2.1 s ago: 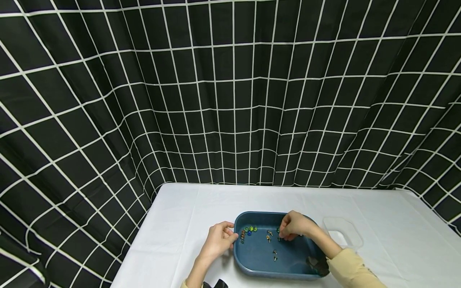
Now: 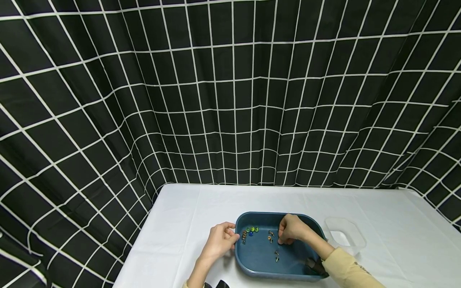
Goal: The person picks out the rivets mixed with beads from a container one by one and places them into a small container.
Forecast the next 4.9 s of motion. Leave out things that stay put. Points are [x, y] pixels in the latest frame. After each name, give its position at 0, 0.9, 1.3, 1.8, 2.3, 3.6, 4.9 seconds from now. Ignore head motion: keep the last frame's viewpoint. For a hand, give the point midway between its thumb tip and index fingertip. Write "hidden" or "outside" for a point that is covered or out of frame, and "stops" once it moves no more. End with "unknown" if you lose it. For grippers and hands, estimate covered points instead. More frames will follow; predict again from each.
small metal rivet: hidden hidden hidden hidden [280, 238] [289, 232] [304, 224]
right hand: [284, 241] [284, 241] [284, 241] [284, 240] [285, 238] [294, 231] [310, 224]

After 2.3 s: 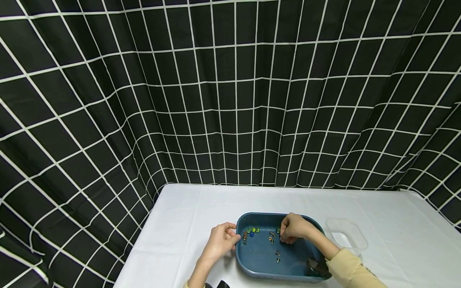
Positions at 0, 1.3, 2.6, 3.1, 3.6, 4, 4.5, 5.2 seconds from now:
small metal rivet: [281, 239] [290, 233] [305, 225] [314, 223] [321, 224] [327, 225] [331, 226] [337, 229]
right hand: [286, 239] [295, 232] [312, 225] [320, 224] [328, 224] [334, 225] [338, 226] [345, 228]

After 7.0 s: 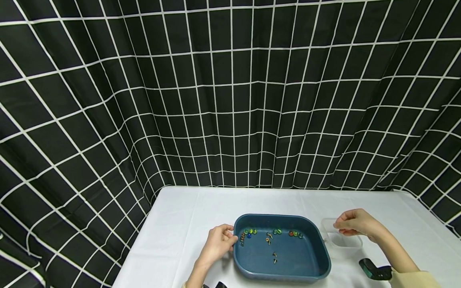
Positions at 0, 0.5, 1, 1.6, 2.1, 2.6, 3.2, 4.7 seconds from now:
right hand: [341, 226] [336, 224] [330, 222] [323, 220] [313, 221] [302, 223] [293, 226] [277, 237]

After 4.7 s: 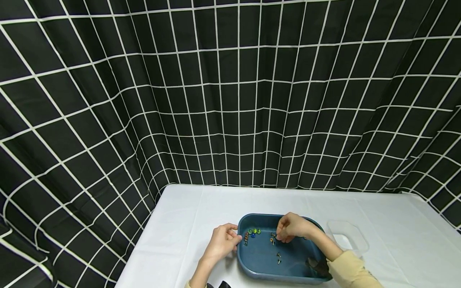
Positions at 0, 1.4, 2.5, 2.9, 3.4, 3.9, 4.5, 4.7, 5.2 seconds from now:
right hand: [282, 237] [278, 242] stops

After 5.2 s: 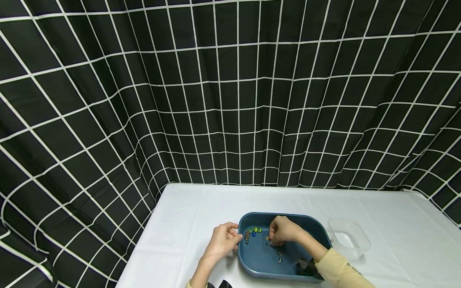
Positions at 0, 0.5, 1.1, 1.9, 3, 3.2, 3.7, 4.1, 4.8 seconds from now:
small metal rivet: hidden hidden hidden hidden [273, 238] [276, 237] [283, 234] [292, 230] [307, 226]
right hand: [276, 242] [273, 243] [270, 244] [270, 244] [279, 236] [281, 235] [289, 232] [297, 228] [313, 224]

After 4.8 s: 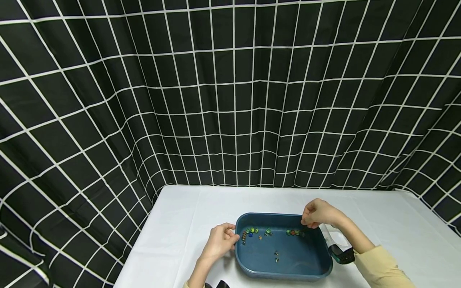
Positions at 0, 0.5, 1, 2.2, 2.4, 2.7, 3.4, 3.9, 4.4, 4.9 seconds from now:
small metal rivet: [303, 225] [316, 224] [325, 226] [329, 230] [329, 230] [330, 232] [332, 237] stops
right hand: [308, 223] [322, 224] [332, 225] [337, 228] [337, 228] [337, 229] [337, 227] [332, 225] [327, 223] [318, 222]

